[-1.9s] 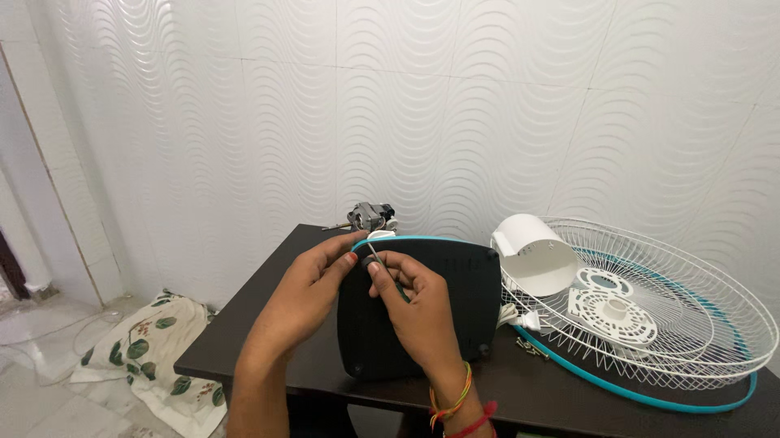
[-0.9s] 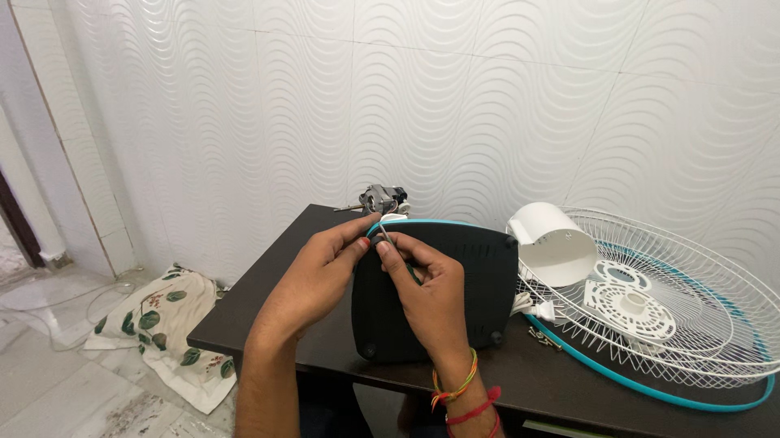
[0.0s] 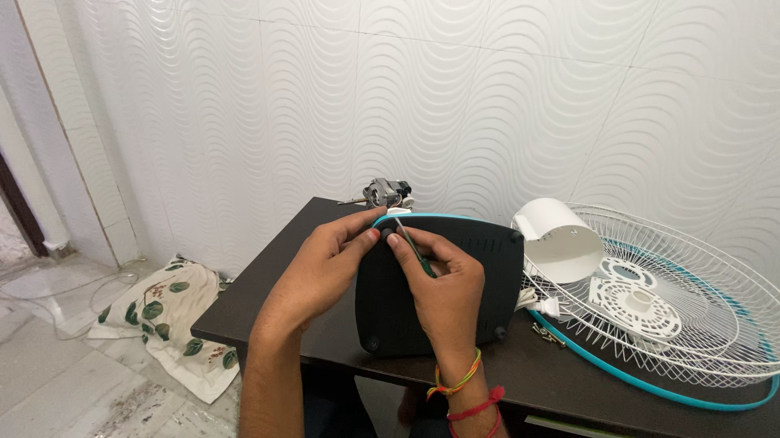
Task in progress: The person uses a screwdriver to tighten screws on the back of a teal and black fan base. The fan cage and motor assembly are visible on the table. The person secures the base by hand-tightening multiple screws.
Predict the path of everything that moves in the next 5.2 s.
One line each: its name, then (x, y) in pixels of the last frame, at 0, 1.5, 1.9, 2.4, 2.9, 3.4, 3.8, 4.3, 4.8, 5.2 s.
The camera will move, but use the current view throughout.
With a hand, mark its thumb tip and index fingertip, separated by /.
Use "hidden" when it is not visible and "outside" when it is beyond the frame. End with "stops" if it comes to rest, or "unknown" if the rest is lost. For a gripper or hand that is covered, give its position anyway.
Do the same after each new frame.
green-handled screwdriver: (416, 249) (438, 250) (429, 271) (427, 268) (426, 269) (438, 266) (438, 248) (428, 255) (429, 266) (424, 261)
left hand: (376, 232)/(383, 217) (386, 240)/(388, 217) (387, 239)/(390, 216) (386, 246)/(388, 223) (390, 247)/(391, 223) (389, 253)/(403, 239) (391, 251)/(402, 245) (388, 251)/(398, 245) (395, 252)/(404, 233) (400, 243)/(408, 245)
right hand: (396, 243)/(398, 229) (421, 241)/(424, 234) (416, 265)/(417, 248) (408, 263)/(413, 249) (407, 260)/(409, 249) (428, 260)/(428, 245) (448, 251)/(435, 238) (426, 267)/(433, 238) (420, 257)/(440, 278) (402, 272)/(432, 255)

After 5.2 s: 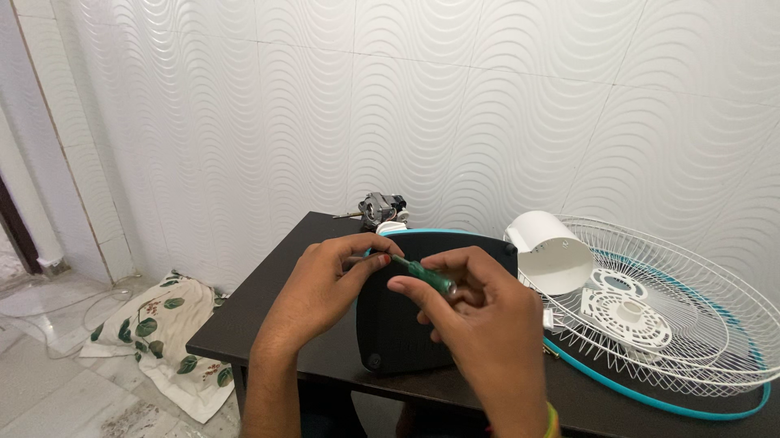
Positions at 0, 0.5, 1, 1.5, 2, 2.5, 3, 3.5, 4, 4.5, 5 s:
left hand: (396, 254)/(405, 256) (389, 263)/(393, 259) (395, 268)/(403, 251) (397, 263)/(401, 264) (393, 265)/(396, 264) (400, 275)/(403, 256) (396, 265)/(398, 267) stops
right hand: (398, 283)/(427, 265) (442, 285)/(448, 265) (432, 267)/(447, 282) (424, 266)/(443, 285) (453, 298)/(461, 263) (447, 294)/(452, 299) (443, 297)/(445, 273) (442, 277)/(453, 315) (444, 299)/(446, 282) (438, 289)/(450, 324) (455, 294)/(448, 273)

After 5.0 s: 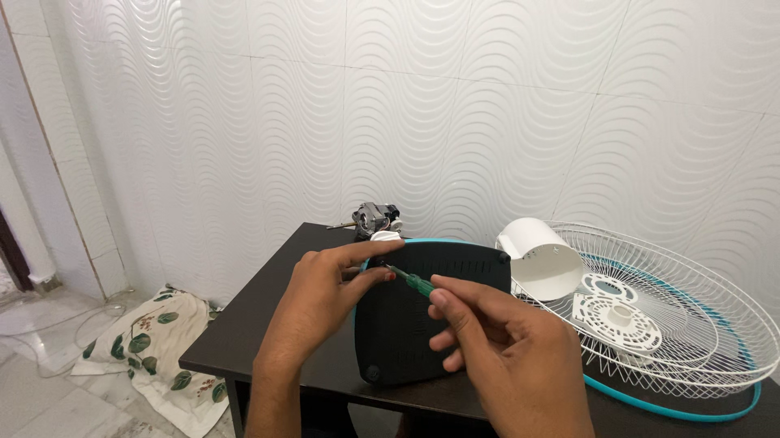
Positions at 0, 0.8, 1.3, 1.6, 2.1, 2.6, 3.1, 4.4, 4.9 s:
green-handled screwdriver: (417, 283) (416, 287) (419, 287) (420, 289) (419, 288) (425, 283) (420, 291) (432, 289) (433, 306)
left hand: (389, 277)/(393, 254) (397, 281)/(397, 256) (388, 276)/(391, 271) (385, 277)/(391, 271) (394, 280)/(400, 253) (392, 279)/(395, 267) (388, 279)/(393, 274) (401, 284)/(400, 274) (407, 286)/(408, 256)
right hand: (444, 300)/(438, 280) (440, 308)/(439, 313) (430, 275)/(441, 326) (441, 283)/(439, 322) (436, 312)/(442, 295) (443, 272)/(452, 313) (436, 290)/(439, 326) (457, 267)/(451, 341) (410, 309)/(426, 285)

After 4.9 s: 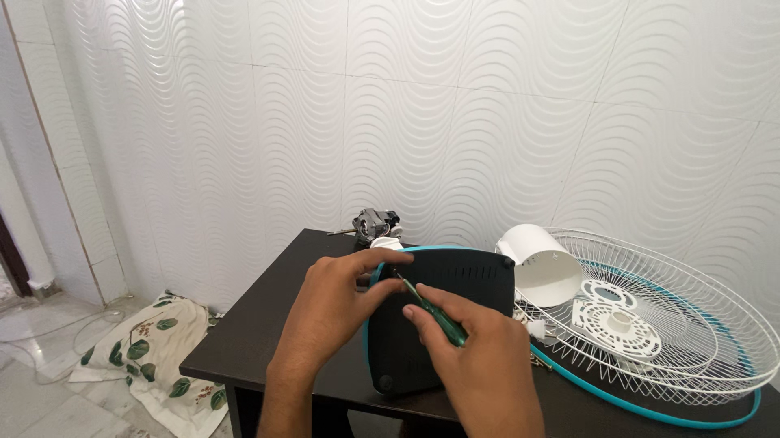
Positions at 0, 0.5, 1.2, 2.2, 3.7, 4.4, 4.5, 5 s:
green-handled screwdriver: (430, 309) (413, 300) (407, 306) stops
left hand: (404, 290)/(406, 259) (406, 289)/(399, 260) (415, 291)/(392, 275) (404, 304)/(387, 274) (410, 302)/(392, 285) (410, 310)/(387, 284) (409, 309)/(387, 287) (412, 304)/(386, 289)
right hand: (407, 312)/(424, 288) (400, 300)/(405, 284) (396, 304)/(407, 306) (418, 320)/(418, 306) (397, 300)/(409, 322) (399, 321)/(407, 296) (401, 321)/(405, 292) (393, 305)/(407, 311)

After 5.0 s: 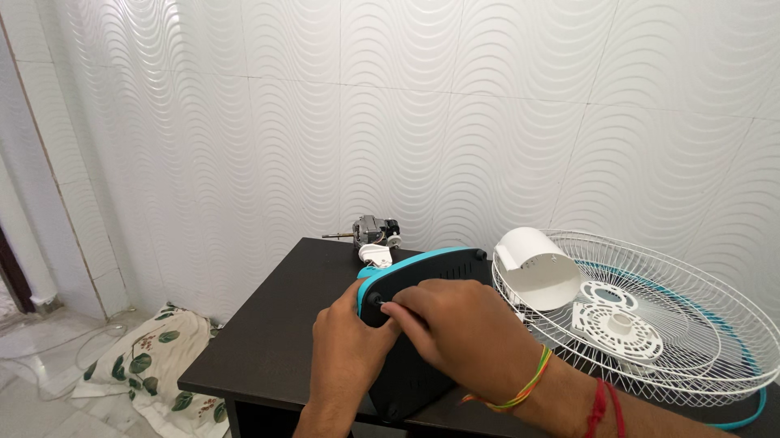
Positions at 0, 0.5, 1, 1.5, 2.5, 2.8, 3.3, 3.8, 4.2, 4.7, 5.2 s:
green-handled screwdriver: (409, 315) (408, 316) (409, 315) (414, 312) (409, 315) (410, 315) (410, 315) (407, 318) (407, 319) (411, 316) (428, 310)
left hand: (411, 311)/(384, 296) (405, 315)/(384, 298) (408, 312)/(384, 290) (405, 311)/(385, 295) (404, 317)/(382, 298) (404, 316)/(383, 293) (404, 316)/(383, 301) (399, 319)/(383, 301) (402, 318)/(380, 298) (401, 315)/(382, 296) (408, 295)/(386, 292)
right hand: (390, 314)/(405, 319) (394, 330)/(403, 312) (407, 326)/(405, 310) (395, 308)/(394, 310) (401, 328)/(407, 317) (403, 326)/(406, 317) (404, 326)/(405, 315) (406, 332)/(401, 307) (394, 327)/(415, 328) (386, 313)/(397, 315) (408, 306)/(413, 306)

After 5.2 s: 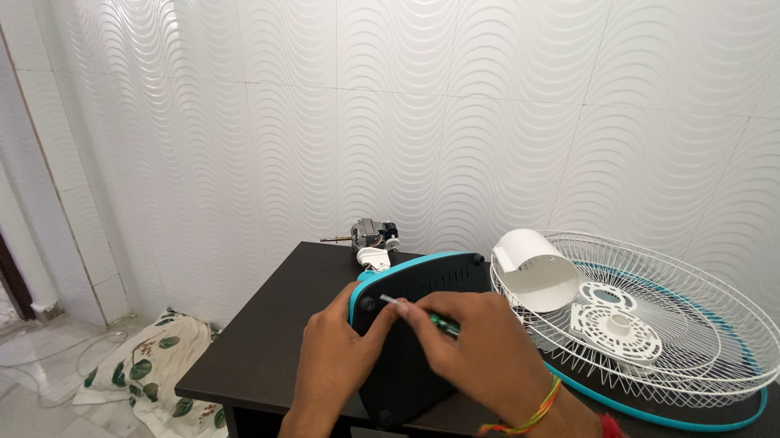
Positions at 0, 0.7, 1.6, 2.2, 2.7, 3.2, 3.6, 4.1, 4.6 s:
black and teal fan base: (423, 333) (395, 333) (391, 329) (398, 327) stops
green-handled screwdriver: (423, 315) (483, 331) (482, 340) (485, 342) (487, 342) (487, 339) (478, 339) (383, 327) (376, 313)
left hand: (404, 300)/(383, 298) (345, 285)/(329, 268) (331, 283)/(326, 269) (335, 276)/(349, 280) (337, 276)/(351, 277) (352, 285)/(350, 277) (363, 305)/(349, 283) (370, 311)/(351, 280) (370, 308)/(358, 291)
right hand: (403, 311)/(408, 311) (460, 327)/(474, 340) (447, 340)/(475, 323) (452, 342)/(470, 330) (454, 341)/(469, 344) (455, 338)/(469, 339) (467, 333)/(475, 331) (373, 333)/(372, 306) (374, 322)/(362, 297)

